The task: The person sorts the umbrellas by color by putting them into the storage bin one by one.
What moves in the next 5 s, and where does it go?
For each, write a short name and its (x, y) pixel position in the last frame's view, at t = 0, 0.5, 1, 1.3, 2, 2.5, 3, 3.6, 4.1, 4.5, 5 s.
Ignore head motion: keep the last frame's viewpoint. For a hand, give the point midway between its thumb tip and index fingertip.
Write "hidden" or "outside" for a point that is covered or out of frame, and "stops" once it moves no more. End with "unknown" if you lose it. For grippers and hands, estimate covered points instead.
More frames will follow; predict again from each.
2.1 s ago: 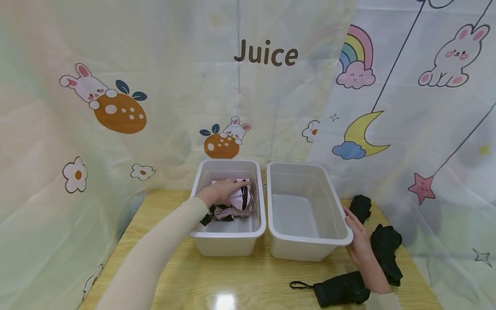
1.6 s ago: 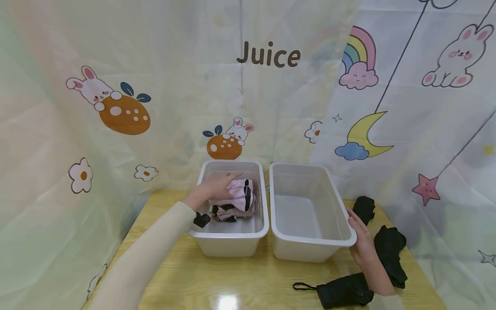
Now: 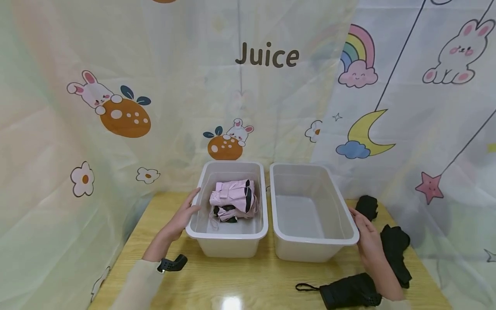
black folded umbrella with wrist loop: (350, 291) (350, 291) (346, 293) (339, 281) (337, 283) (342, 274) (331, 207) (305, 180) (301, 186) (298, 191) (294, 192)
right hand: (356, 214) (360, 268) (352, 296) (338, 285) (332, 289) (339, 282) (330, 213) (302, 181) (299, 185) (297, 192) (294, 194)

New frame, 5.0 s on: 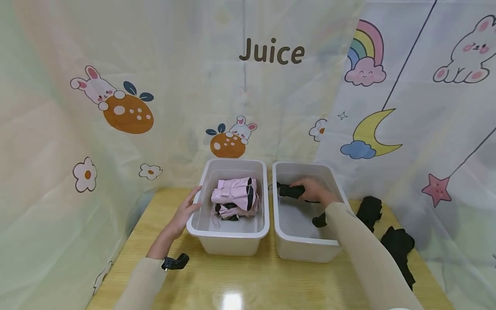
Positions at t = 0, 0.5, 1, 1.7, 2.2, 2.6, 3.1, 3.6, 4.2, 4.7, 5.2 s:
large black folded umbrella: (399, 250) (399, 250) (399, 250) (399, 250) (399, 250) (399, 250) (399, 250) (399, 250) (399, 250) (390, 260) (389, 260)
right hand: (297, 194) (295, 197) (294, 198) (292, 200) (293, 200) (302, 189) (319, 185) (350, 190) (384, 219) (392, 234) (395, 242)

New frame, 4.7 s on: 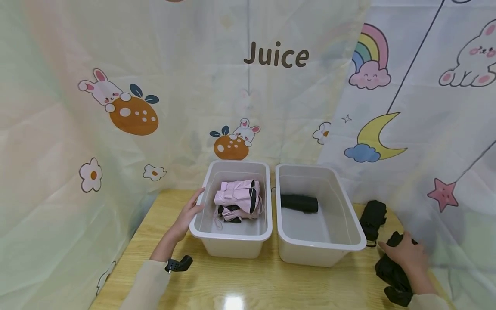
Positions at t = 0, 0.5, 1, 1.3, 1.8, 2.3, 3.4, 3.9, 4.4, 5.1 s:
large black folded umbrella: (396, 264) (396, 264) (398, 258) (404, 243) (390, 214) (352, 192) (309, 200) (308, 205) (306, 209) (305, 210)
right hand: (397, 239) (400, 247) (404, 241) (406, 222) (376, 198) (338, 184) (296, 204) (293, 210) (290, 216) (290, 214)

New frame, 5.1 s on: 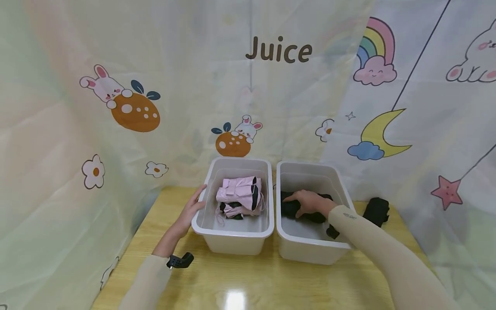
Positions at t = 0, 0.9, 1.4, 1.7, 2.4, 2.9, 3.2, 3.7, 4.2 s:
right hand: (292, 211) (292, 206) (306, 181) (340, 172) (380, 201) (378, 210) (376, 212) (377, 214) (380, 205)

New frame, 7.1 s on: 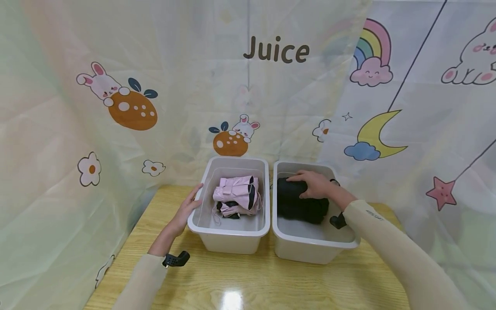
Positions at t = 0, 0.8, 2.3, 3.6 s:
right hand: (295, 190) (294, 192) (293, 197) (304, 183)

